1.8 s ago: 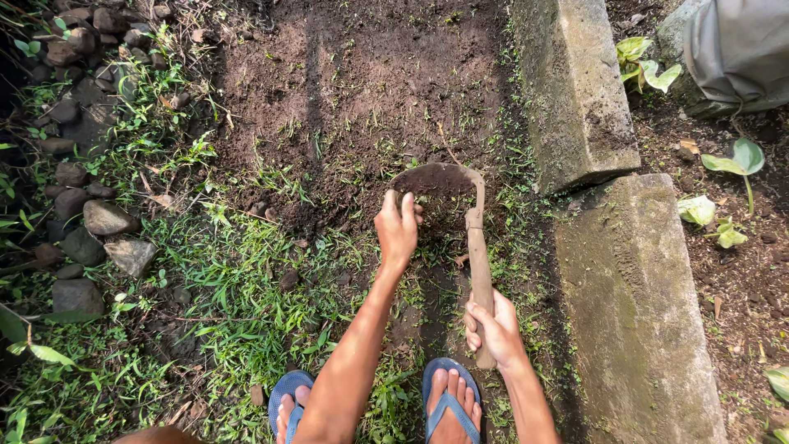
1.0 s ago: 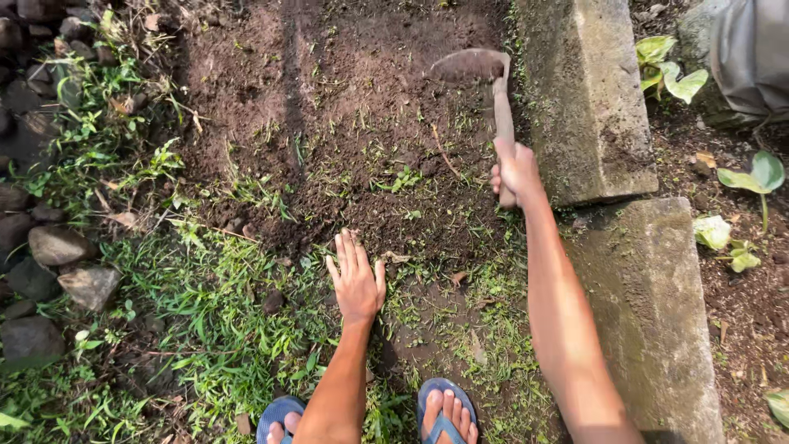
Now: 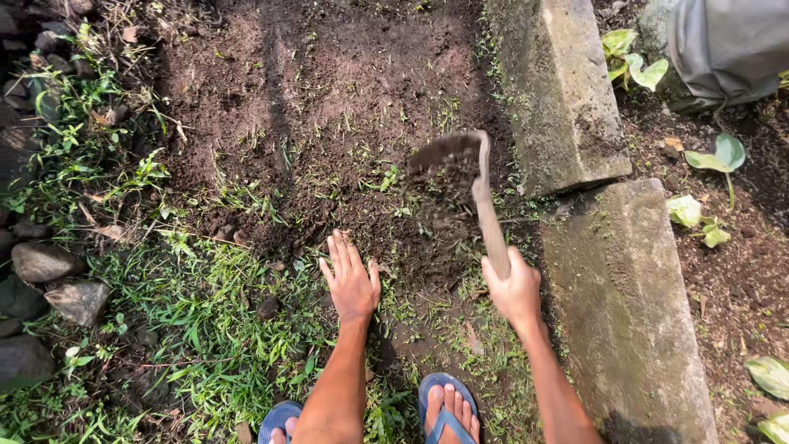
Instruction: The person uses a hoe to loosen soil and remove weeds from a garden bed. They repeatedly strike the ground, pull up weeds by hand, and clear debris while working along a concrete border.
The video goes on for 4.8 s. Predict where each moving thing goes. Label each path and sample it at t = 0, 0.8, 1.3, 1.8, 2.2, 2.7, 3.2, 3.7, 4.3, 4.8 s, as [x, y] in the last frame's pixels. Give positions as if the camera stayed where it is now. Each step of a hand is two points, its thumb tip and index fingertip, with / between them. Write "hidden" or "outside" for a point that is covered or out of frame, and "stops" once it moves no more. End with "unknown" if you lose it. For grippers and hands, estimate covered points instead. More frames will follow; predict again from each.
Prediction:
short hand hoe with wooden handle: [485, 203] [462, 204] [491, 232] [379, 125] [344, 188] [330, 199] [143, 182] [208, 253] [188, 212] [254, 252]
left hand: [372, 260]/[346, 239] [368, 263]/[343, 245] [374, 268]/[347, 246] [372, 262]/[340, 234] [370, 284]/[343, 257] [238, 355]/[192, 346] [239, 358]/[183, 360] [243, 356]/[190, 356] stops
right hand: [484, 259]/[498, 259] [460, 249]/[461, 253] [491, 288]/[503, 281] [381, 174]/[385, 176] [352, 231]/[363, 235] [345, 257]/[354, 251] [152, 216]/[171, 221] [239, 290]/[250, 292] [196, 250]/[204, 256] [286, 303]/[291, 302]

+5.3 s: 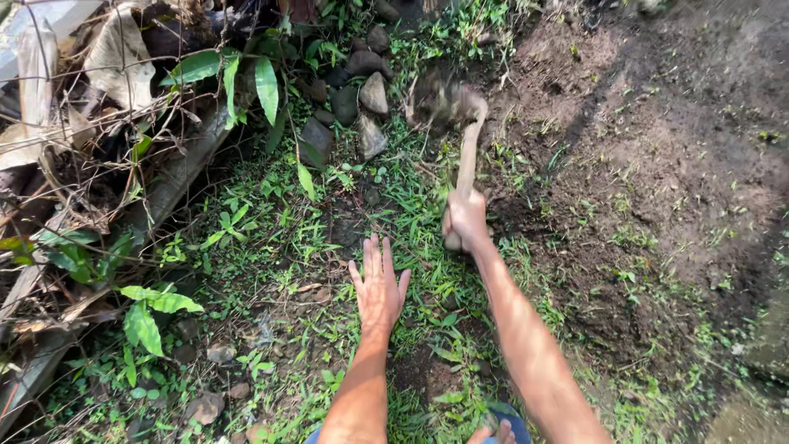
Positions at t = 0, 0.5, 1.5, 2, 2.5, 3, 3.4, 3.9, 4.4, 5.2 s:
short hand hoe with wooden handle: [469, 150] [485, 163] [454, 132] [466, 238] [468, 166] [488, 267] [570, 156] [495, 204] [572, 144] [559, 216]
right hand: [447, 189]/[446, 194] [466, 215]/[464, 210] [434, 174]/[440, 175] [470, 293]/[471, 275] [452, 210]/[457, 212] [492, 323]/[494, 315] [548, 199]/[549, 208] [481, 247]/[484, 247] [539, 184]/[541, 193] [549, 267]/[556, 263]

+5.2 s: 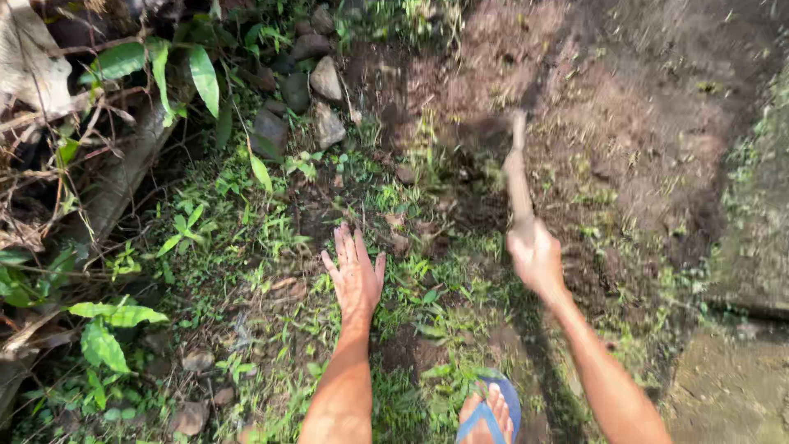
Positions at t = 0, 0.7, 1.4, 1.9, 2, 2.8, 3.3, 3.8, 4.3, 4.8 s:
short hand hoe with wooden handle: [517, 183] [511, 206] [485, 195] [516, 148] [509, 139] [558, 132] [567, 132] [521, 183] [519, 270] [606, 329]
left hand: [381, 256]/[353, 231] [383, 252]/[354, 228] [383, 254]/[355, 229] [382, 257]/[355, 231] [381, 256]/[354, 229] [383, 254]/[354, 228] [383, 255]/[355, 230] [384, 255]/[356, 230] [396, 220]/[379, 188] [427, 242]/[414, 232]
right hand: [512, 233]/[519, 229] [506, 255]/[511, 255] [476, 238]/[478, 247] [498, 195]/[502, 201] [495, 177]/[497, 181] [532, 177]/[535, 186] [553, 179]/[561, 182] [510, 231]/[512, 232] [506, 317]/[518, 314] [573, 387]/[592, 393]

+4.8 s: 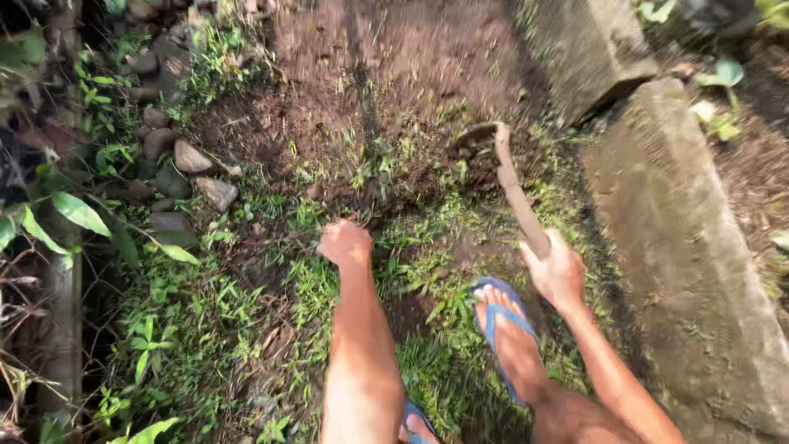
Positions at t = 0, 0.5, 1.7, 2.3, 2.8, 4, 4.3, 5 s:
short hand hoe with wooden handle: [513, 191] [556, 245] [507, 111] [470, 149] [512, 234] [527, 205] [557, 244] [542, 94]
left hand: [357, 228]/[343, 230] [489, 168]/[466, 157] [455, 283]/[430, 256] [454, 282]/[430, 257] [460, 276]/[418, 255] [459, 274]/[421, 251] [454, 272]/[421, 249] [458, 277]/[422, 256]
right hand: [523, 247]/[538, 241] [559, 306]/[567, 298] [502, 142]/[505, 152] [467, 177]/[474, 186] [520, 276]/[525, 270] [525, 235]/[531, 248] [560, 285]/[563, 281] [534, 108]/[537, 122]

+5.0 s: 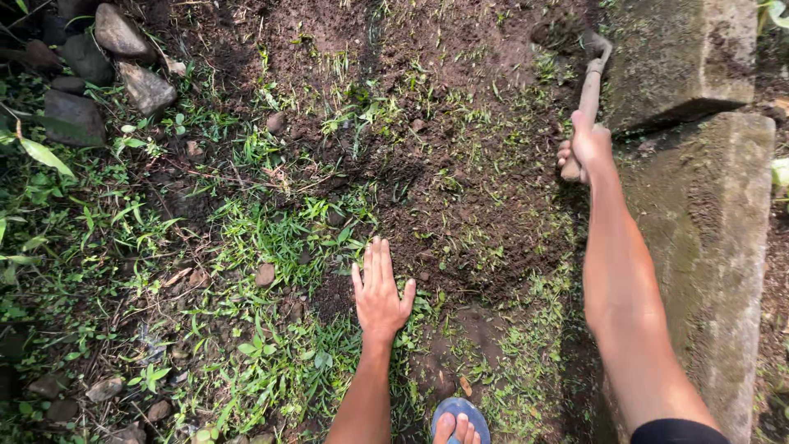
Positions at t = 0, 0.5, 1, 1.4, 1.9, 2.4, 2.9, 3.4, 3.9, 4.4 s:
short hand hoe with wooden handle: [590, 89] [560, 234] [587, 206] [597, 89] [584, 222] [586, 264] [447, 31] [438, 147] [472, 255] [413, 38]
left hand: [412, 277]/[380, 241] [411, 272]/[381, 237] [409, 272]/[380, 236] [407, 275]/[378, 241] [407, 272]/[379, 236] [408, 271]/[380, 236] [409, 277]/[379, 241] [409, 268]/[373, 235] [339, 284]/[297, 258] [340, 289]/[301, 262]
right hand: [574, 103]/[572, 122] [542, 274]/[541, 288] [565, 255]/[567, 265] [581, 103]/[577, 125] [567, 252]/[564, 269] [572, 315]/[585, 315] [432, 63]/[436, 75] [439, 181]/[445, 193] [489, 305]/[504, 300] [399, 84]/[404, 86]

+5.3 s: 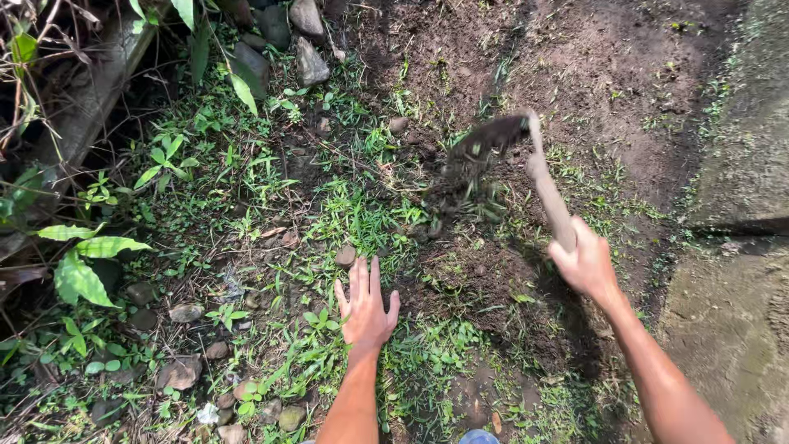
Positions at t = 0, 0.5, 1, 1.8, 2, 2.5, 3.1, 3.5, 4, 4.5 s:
short hand hoe with wooden handle: [545, 185] [485, 101] [516, 189] [469, 185] [478, 228] [408, 101] [434, 223] [439, 84] [424, 209] [508, 282]
right hand: [554, 243]/[563, 230] [471, 143]/[476, 145] [523, 246]/[528, 227] [486, 239]/[484, 230] [493, 277]/[500, 264] [397, 126]/[400, 140] [446, 263]/[453, 268] [425, 131]/[431, 131] [440, 264]/[442, 249] [507, 343]/[521, 336]

